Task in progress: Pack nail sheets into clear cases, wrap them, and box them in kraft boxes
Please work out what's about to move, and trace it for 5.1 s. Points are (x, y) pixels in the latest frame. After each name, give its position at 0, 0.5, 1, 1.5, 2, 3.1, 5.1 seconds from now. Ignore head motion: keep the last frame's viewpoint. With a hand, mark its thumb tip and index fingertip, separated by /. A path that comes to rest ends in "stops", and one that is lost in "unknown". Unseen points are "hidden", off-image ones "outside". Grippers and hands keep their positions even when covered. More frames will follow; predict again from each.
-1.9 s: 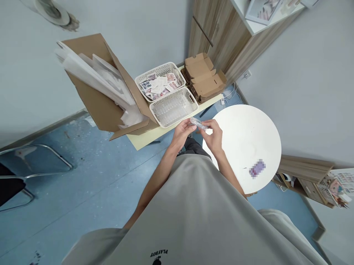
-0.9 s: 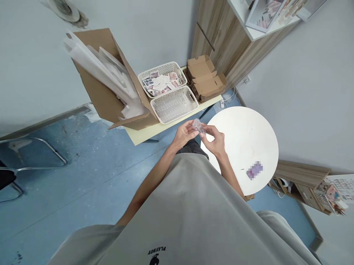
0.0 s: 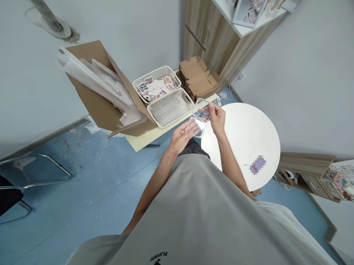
left hand: (195, 131)/(196, 119) (193, 132)/(191, 116) (205, 137)/(201, 119) (194, 125)/(194, 117) (193, 125)/(189, 114) (193, 123)/(192, 120) (166, 97)/(166, 97)
right hand: (211, 102)/(203, 108) (208, 109)/(207, 104) (199, 118)/(197, 113) (208, 115)/(202, 118) (200, 119)/(201, 116) (203, 120)/(202, 120) (172, 90)/(176, 86)

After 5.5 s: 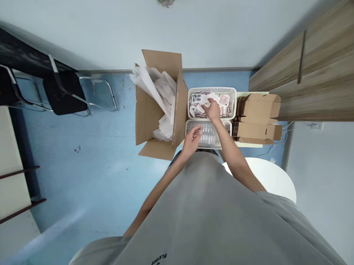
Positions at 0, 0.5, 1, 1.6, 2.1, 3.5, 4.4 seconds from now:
white card of purple nails: hidden hidden (223, 124) (215, 189) (216, 199) (208, 192) (203, 195)
left hand: (201, 131)/(202, 127) (196, 130)/(196, 126) (210, 137)/(210, 130) (209, 190)/(207, 185) (212, 200)/(212, 191) (202, 193)/(206, 179) (193, 192)/(202, 176)
right hand: (200, 104)/(207, 98) (206, 94)/(204, 95) (229, 123)/(227, 129) (212, 202)/(211, 194) (219, 214)/(217, 203) (208, 204)/(208, 188) (203, 205)/(202, 185)

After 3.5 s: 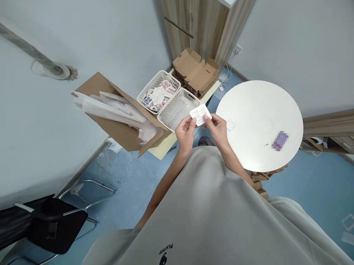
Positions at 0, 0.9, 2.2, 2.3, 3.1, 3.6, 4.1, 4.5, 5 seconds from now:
white card of purple nails: (200, 115) (197, 117) (188, 123) (188, 121) (186, 121) (186, 122) (183, 123) (186, 125) (213, 125)
left hand: (195, 118)/(194, 115) (184, 117)/(184, 110) (180, 122)/(186, 125) (180, 121)/(187, 123) (182, 122)/(187, 121) (184, 127)/(185, 121) (189, 130)/(180, 120) (193, 132)/(179, 122) (209, 125)/(212, 125)
right hand: (204, 115)/(200, 116) (199, 117)/(193, 118) (195, 116)/(197, 116) (195, 117)/(198, 115) (185, 127)/(187, 121) (184, 129)/(184, 126) (184, 132)/(186, 127) (190, 132)/(191, 131) (218, 127)/(217, 123)

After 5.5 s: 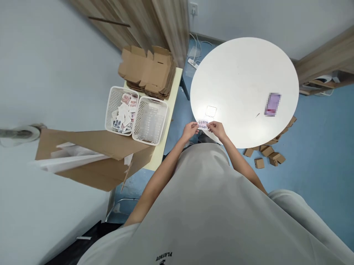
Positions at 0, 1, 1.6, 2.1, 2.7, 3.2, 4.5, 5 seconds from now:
clear plastic hinged case: (210, 115) (210, 115) (211, 122) (215, 120) (213, 116) (208, 105) stops
white card of purple nails: (203, 125) (207, 121) (211, 127) (214, 121) (213, 116) (208, 105) stops
left hand: (198, 125)/(199, 124) (204, 120)/(203, 113) (208, 125)/(207, 121) (213, 117)/(209, 117) (211, 118)/(207, 117) (207, 113)/(200, 112) (75, 194)/(80, 172) (82, 206)/(83, 192)
right hand: (204, 123)/(207, 126) (215, 118)/(215, 117) (215, 121)/(214, 121) (217, 117)/(218, 113) (216, 117)/(217, 123) (213, 110)/(214, 116) (75, 170)/(84, 156) (93, 157)/(91, 154)

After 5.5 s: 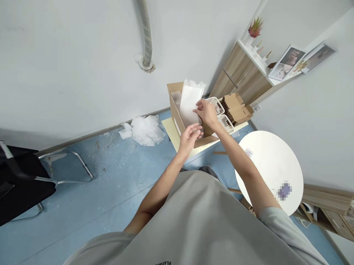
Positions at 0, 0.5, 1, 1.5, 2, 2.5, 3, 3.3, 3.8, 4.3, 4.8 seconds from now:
white translucent foam wrap sheet: (191, 103) (189, 105) (208, 89) (279, 130) (272, 157) (258, 159) (255, 166) (253, 165) (248, 167) stops
left hand: (200, 130)/(199, 125) (205, 128)/(203, 123) (202, 121)/(195, 114) (256, 142)/(253, 137) (275, 161)/(273, 160) (264, 164)/(263, 165) (256, 171)/(255, 167) (251, 169)/(250, 164) (244, 163)/(241, 163) (246, 163)/(243, 163) (246, 161)/(244, 160)
right hand: (193, 110)/(195, 106) (197, 111)/(197, 110) (226, 80)/(224, 85) (323, 122)/(310, 123) (297, 156)/(293, 159) (273, 164)/(271, 165) (264, 174)/(265, 179) (265, 175)/(264, 180) (259, 180)/(261, 185) (260, 179)/(259, 183) (261, 178)/(260, 180)

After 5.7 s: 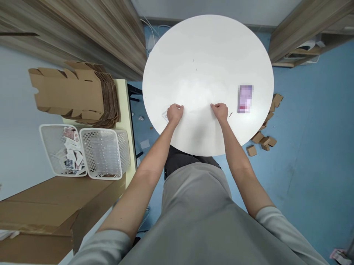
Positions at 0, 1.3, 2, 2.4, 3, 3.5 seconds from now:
clear plastic hinged case: (165, 116) (165, 116) (171, 117) (174, 118) (191, 130) (191, 130)
white card of purple nails: (166, 116) (166, 116) (171, 117) (174, 118) (192, 130) (191, 131)
left hand: (182, 106)/(181, 109) (182, 104)/(184, 104) (178, 105)/(171, 97) (177, 124)/(171, 110) (189, 136)/(194, 123) (191, 136)/(192, 123)
right hand: (212, 105)/(213, 109) (216, 106)/(215, 109) (217, 103)/(219, 102) (213, 129)/(216, 128) (211, 135)/(211, 136) (204, 134)/(204, 135)

